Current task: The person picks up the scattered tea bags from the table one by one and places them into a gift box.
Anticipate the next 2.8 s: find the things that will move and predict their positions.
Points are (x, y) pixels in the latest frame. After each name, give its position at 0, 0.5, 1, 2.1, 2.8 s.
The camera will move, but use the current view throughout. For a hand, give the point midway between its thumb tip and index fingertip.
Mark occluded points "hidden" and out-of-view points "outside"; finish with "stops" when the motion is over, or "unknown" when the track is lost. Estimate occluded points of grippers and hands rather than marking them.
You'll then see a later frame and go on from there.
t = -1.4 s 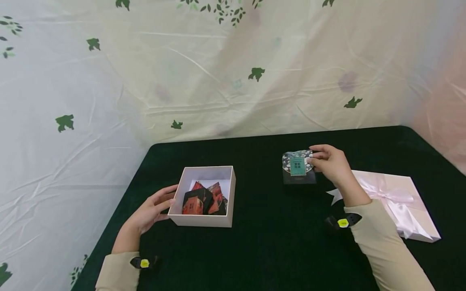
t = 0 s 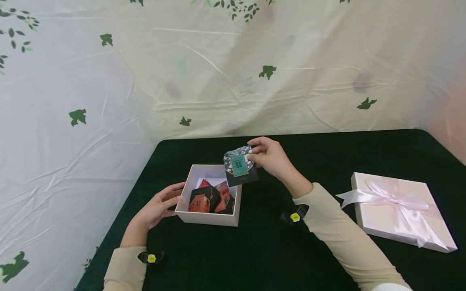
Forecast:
black floral tea bag with green label: (240, 166) (225, 172) (221, 179) (219, 187) (221, 188)
right hand: (249, 150) (233, 156) (227, 162) (235, 168) (255, 163)

